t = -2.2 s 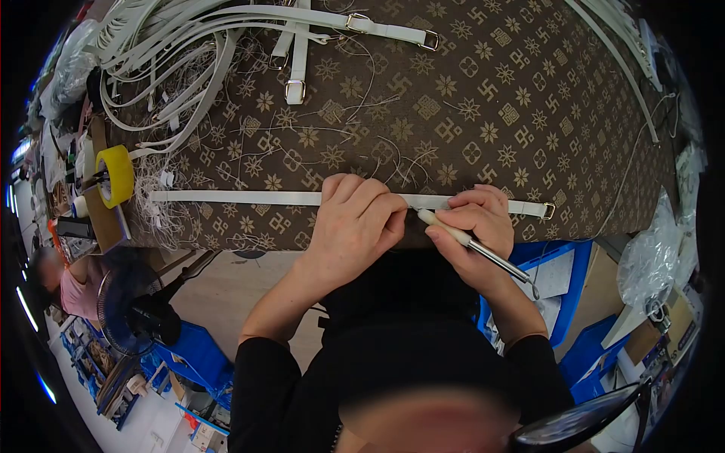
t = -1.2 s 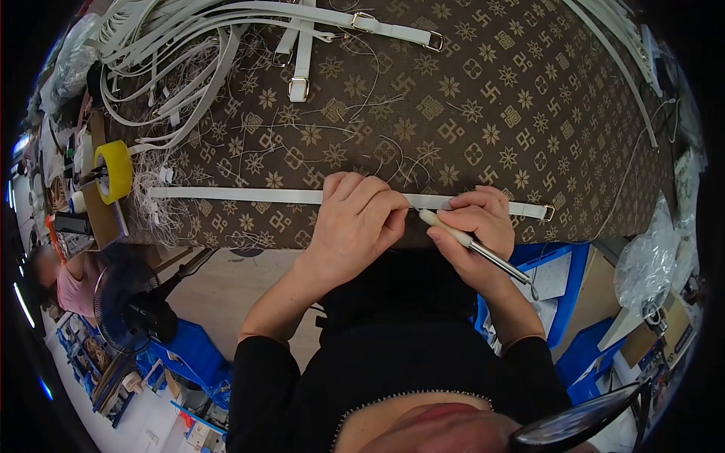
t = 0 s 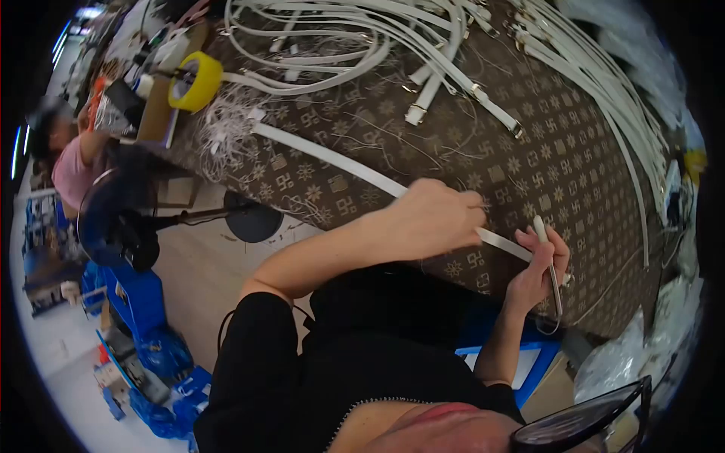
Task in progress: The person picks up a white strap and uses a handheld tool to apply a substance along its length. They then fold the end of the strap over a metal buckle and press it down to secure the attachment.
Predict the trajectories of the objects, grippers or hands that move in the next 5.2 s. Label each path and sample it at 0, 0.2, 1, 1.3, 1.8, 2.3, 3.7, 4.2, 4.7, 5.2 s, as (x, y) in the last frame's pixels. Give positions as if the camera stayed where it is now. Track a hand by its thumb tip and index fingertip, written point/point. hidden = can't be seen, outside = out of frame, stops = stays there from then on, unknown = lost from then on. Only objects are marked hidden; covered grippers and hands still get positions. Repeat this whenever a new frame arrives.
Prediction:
metal pen-like tool with cream grip: (549, 263) (548, 265) (631, 214) (689, 196) (638, 257) (602, 248) (557, 261) (497, 251) (496, 264) (499, 269)
white strap with metal buckles: (413, 199) (433, 200) (533, 150) (614, 80) hidden hidden hidden hidden hidden hidden
white strap with metal buckles: hidden hidden hidden hidden hidden hidden (482, 221) (475, 235) (473, 245) (474, 242)
left hand: (473, 242)/(463, 228) (497, 259)/(489, 241) (409, 119)/(409, 106) (476, 45)/(486, 13) (412, 65)/(423, 45) (466, 86)/(467, 74) (388, 212)/(397, 193) (431, 238)/(436, 225) (426, 252)/(436, 240) (417, 235)/(429, 233)
right hand: (548, 244)/(544, 229) (550, 231)/(550, 214) (639, 178)/(642, 171) unknown

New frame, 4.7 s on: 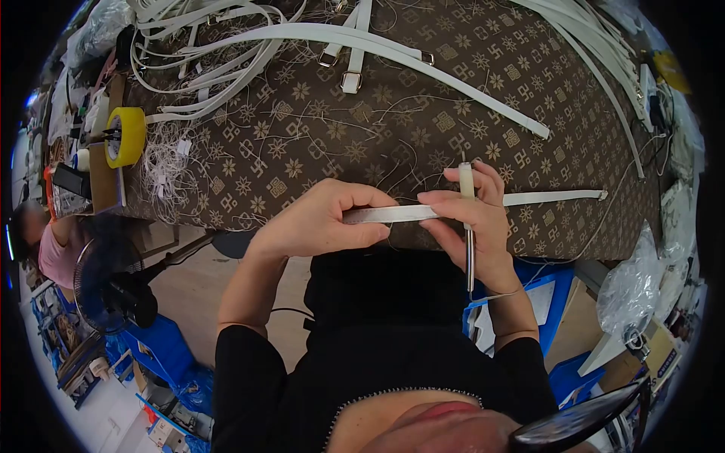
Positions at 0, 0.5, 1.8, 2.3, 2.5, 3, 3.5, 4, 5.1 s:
metal pen-like tool with cream grip: (469, 224) (474, 229) (501, 217) (504, 229) (487, 243) (466, 254) (464, 249) stops
white strap with metal buckles: (436, 211) (436, 207) (444, 206) stops
left hand: (384, 233)/(395, 215) (371, 216)/(381, 212) (395, 219)/(399, 202) (401, 207)/(410, 201) stops
right hand: (424, 220)/(427, 207) (431, 218)/(436, 211) (492, 209)/(470, 168) (504, 229)/(470, 190) (445, 232)/(457, 213) (432, 235)/(445, 222) (430, 230)/(442, 219) stops

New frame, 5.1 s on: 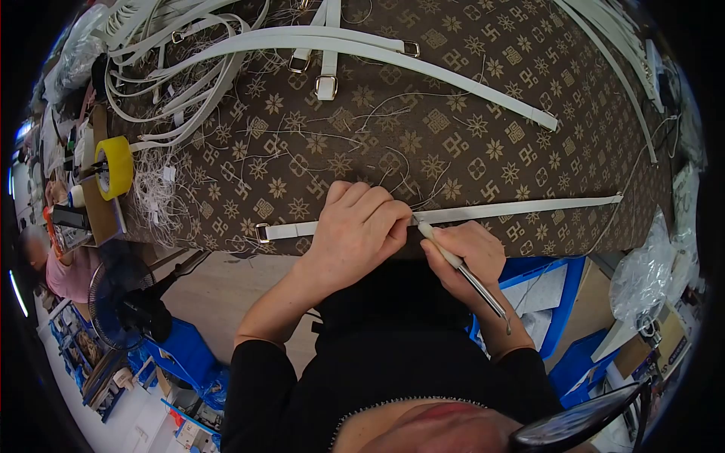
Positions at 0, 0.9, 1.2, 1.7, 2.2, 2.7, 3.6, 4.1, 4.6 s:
left hand: (395, 216)/(404, 213) (385, 226)/(385, 209) (385, 222)/(390, 212) (389, 214)/(391, 210) (390, 216)/(391, 209) (390, 216)/(391, 209) (388, 214)/(389, 209) (380, 221)/(392, 202) (384, 219)/(390, 213)

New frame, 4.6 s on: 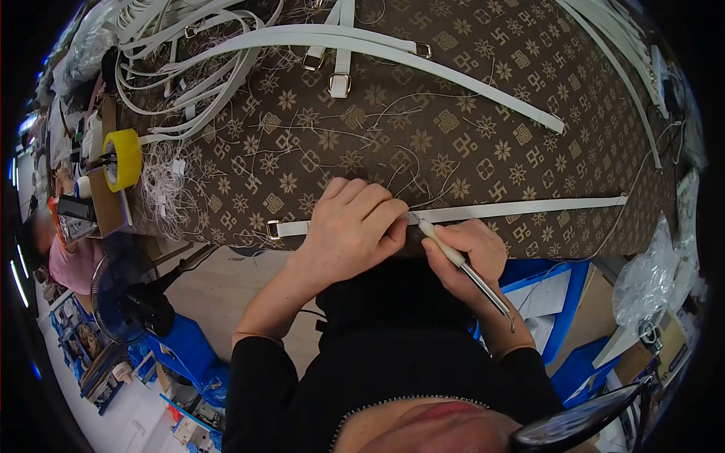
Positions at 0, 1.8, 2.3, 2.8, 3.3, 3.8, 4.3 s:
metal pen-like tool with cream grip: (461, 263) (455, 264) (455, 265) (490, 262) (490, 244) (489, 247) (466, 268)
left hand: (394, 217)/(400, 211) (391, 217)/(399, 213) (391, 216)/(398, 212) (374, 232)/(374, 212) (367, 212)/(366, 200) (394, 223)/(391, 217) (395, 223)/(397, 215)
right hand: (423, 243)/(436, 229) (421, 242)/(430, 228) (421, 243)/(430, 231) (447, 245)/(462, 234) (450, 224)/(463, 211) (451, 230)/(463, 216) (427, 245)/(439, 236)

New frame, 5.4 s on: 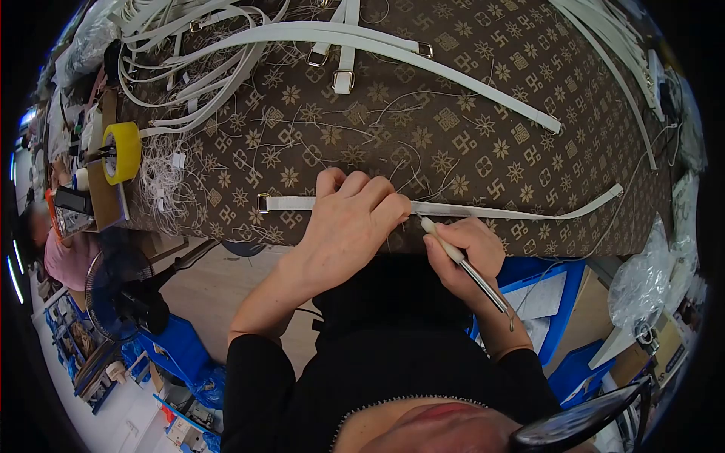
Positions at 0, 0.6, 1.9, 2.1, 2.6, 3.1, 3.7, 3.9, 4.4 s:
metal pen-like tool with cream grip: (462, 260) (461, 261) (459, 262) (458, 262) (486, 260) (506, 246) (586, 242) (670, 144) (619, 173)
white strap with metal buckles: (444, 210) (443, 210) (443, 210) (443, 210) (443, 211) (472, 216) (423, 159) (521, 12) outside
left hand: (392, 219)/(400, 211) (395, 218)/(401, 210) (394, 218)/(400, 210) (393, 217)/(399, 208) (295, 173)/(281, 143) (328, 202)/(325, 198) (192, 135)/(192, 118) outside (406, 67)/(421, 48)
right hand: (426, 237)/(438, 227) (424, 237)/(436, 228) (426, 238)/(434, 229) (426, 238)/(433, 230) (443, 242)/(457, 232) (493, 208)/(504, 193) (583, 192)/(595, 186) (672, 105)/(676, 101) (613, 130)/(618, 119)

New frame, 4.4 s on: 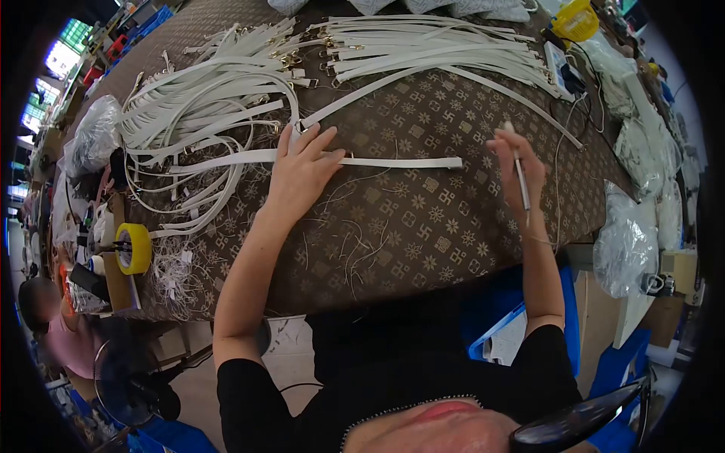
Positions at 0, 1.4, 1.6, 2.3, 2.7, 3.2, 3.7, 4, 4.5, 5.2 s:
metal pen-like tool with cream grip: (519, 170) (527, 197) (537, 197) (419, 255) (420, 260) (416, 255) (411, 277) (407, 280) stops
white strap with metal buckles: (312, 159) (352, 238) (360, 240) (372, 261) (385, 258) stops
left hand: (336, 167)/(342, 150) (254, 278)/(253, 262) (271, 277)/(269, 260) (295, 283)/(308, 269) (299, 284)/(308, 272) (347, 269)/(348, 253) (346, 266)/(346, 261) stops
right hand: (499, 142)/(499, 131) (514, 173)/(514, 169) (524, 170)/(522, 163) (400, 250)/(390, 235) (435, 262)/(395, 234) (384, 258)/(385, 240) (378, 277)/(382, 263) (374, 275)/(377, 263) stops

